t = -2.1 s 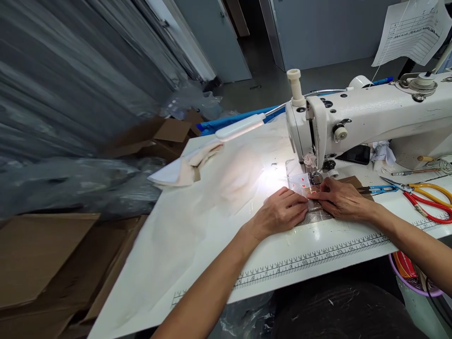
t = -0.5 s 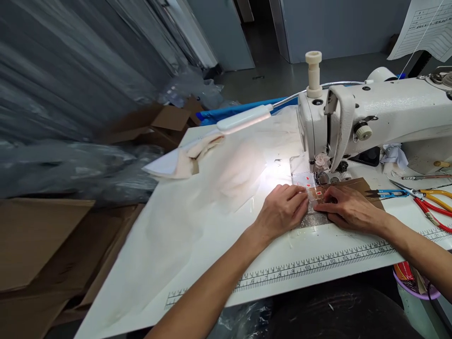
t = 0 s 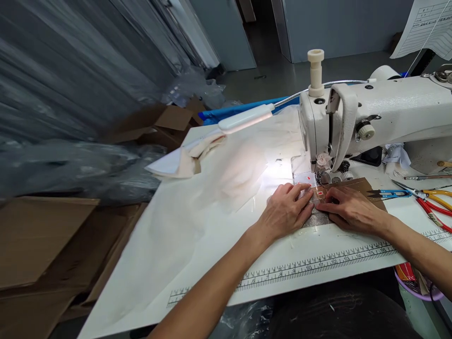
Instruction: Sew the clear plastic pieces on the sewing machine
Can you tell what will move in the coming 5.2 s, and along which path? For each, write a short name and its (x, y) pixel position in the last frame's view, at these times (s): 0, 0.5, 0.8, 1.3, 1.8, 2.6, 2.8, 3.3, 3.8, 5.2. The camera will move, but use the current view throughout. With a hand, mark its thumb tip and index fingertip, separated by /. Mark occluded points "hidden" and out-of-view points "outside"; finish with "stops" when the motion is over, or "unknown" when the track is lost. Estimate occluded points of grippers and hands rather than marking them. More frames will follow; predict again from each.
clear sheer piece: (306, 190) (305, 173) (303, 171) (303, 171) (303, 169) (308, 186) (308, 185) (306, 181) (304, 176) (300, 170)
left hand: (313, 203)/(315, 193) (315, 196)/(317, 185) (312, 194)/(315, 182) (313, 193)/(317, 182) (313, 193)/(314, 183) (314, 212)/(317, 207) (313, 211)/(316, 207) (311, 210)/(315, 204) (312, 204)/(315, 195) (305, 181)/(303, 172)
right hand: (327, 209)/(317, 209) (327, 200)/(319, 199) (326, 200)/(318, 199) (327, 199)/(319, 199) (328, 199)/(316, 197) (328, 200)/(316, 196) (328, 200)/(316, 197) (327, 199)/(315, 194) (327, 197)/(314, 192) (345, 191)/(334, 187)

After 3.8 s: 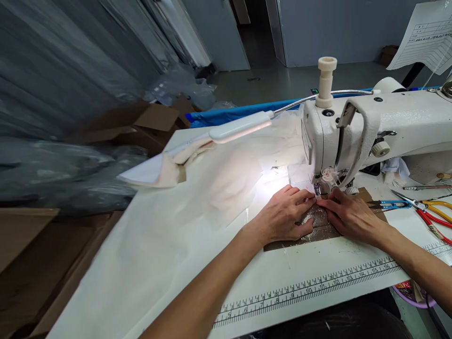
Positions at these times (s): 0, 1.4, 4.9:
left hand: (313, 217)/(316, 206) (305, 192)/(302, 182) (155, 254)/(156, 253)
right hand: (328, 209)/(314, 203) (347, 203)/(336, 199) unknown

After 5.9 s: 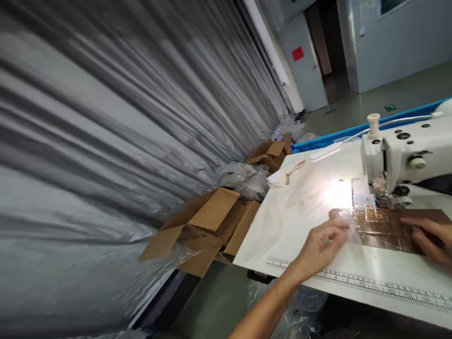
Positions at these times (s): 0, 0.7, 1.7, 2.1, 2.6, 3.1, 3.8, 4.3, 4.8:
clear sheer piece: (346, 229) (365, 239) (352, 225) (370, 223) (373, 227) (373, 225) (356, 214) (363, 208) (364, 208)
left hand: (345, 233)/(343, 242) (348, 223)/(352, 224) (336, 215)/(338, 209) (355, 211)/(363, 214) (366, 217)/(365, 222) (371, 222)/(371, 223) (374, 194)/(366, 189) (365, 228)/(369, 229) (368, 224)/(369, 225)

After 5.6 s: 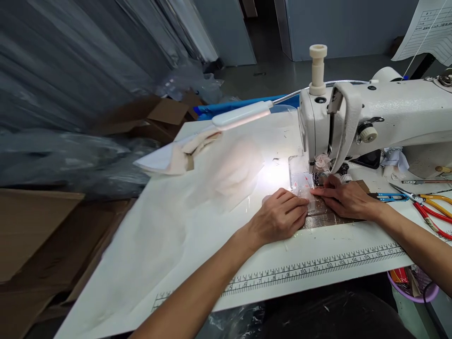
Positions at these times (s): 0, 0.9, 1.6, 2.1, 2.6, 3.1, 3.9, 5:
left hand: (307, 208)/(309, 211) (308, 204)/(312, 204) (313, 209)/(314, 211) (316, 211)/(314, 212) (310, 207)/(312, 208) (311, 205)/(315, 203) (313, 209)/(314, 212) (314, 211)/(316, 213)
right hand: (323, 197)/(310, 192) (325, 216)/(308, 218) (325, 211)/(312, 214) (325, 200)/(312, 192) (326, 200)/(310, 193) (331, 203)/(316, 203) (327, 200)/(311, 192) (329, 199)/(313, 198)

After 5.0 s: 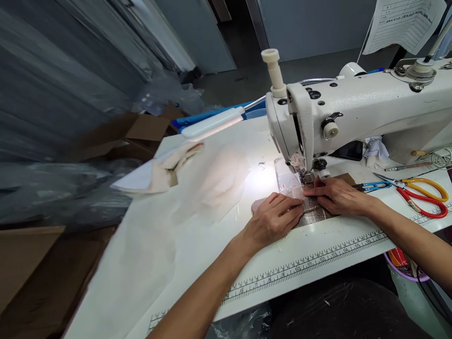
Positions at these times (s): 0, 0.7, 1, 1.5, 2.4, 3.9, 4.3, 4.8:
clear sheer piece: (294, 194) (295, 195) (293, 193) (292, 190) (287, 174) (291, 186) stops
left hand: (301, 210)/(304, 211) (302, 211)/(305, 212) (302, 214)/(297, 199) (301, 214)/(299, 197) (300, 194)/(301, 185) (299, 204)/(301, 206) (299, 203)/(300, 205) (302, 206)/(303, 204)
right hand: (317, 196)/(302, 197) (320, 205)/(303, 206) (318, 207)/(303, 206) (317, 207)/(304, 206) (317, 203)/(302, 202) (315, 199)/(302, 196) stops

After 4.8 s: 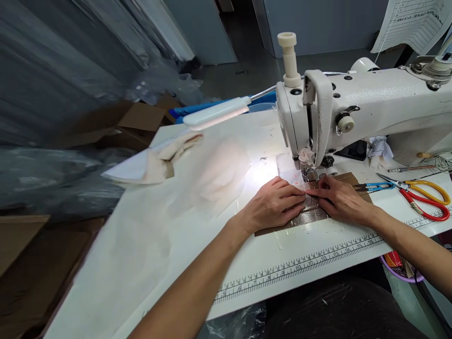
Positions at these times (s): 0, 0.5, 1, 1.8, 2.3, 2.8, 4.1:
clear sheer piece: (295, 183) (293, 181) (291, 179) (290, 172) (287, 166) (287, 164) (264, 166)
left hand: (304, 203)/(305, 202) (303, 211)/(307, 205) (299, 212)/(306, 204) (301, 205)/(305, 188) (303, 205)/(302, 182) (303, 200)/(301, 178) (278, 180)/(281, 167)
right hand: (318, 196)/(305, 191) (318, 197)/(304, 193) (318, 196)/(304, 191) (318, 195)/(305, 189) (315, 185)/(314, 189) (323, 178)/(321, 179) (324, 180)/(328, 188)

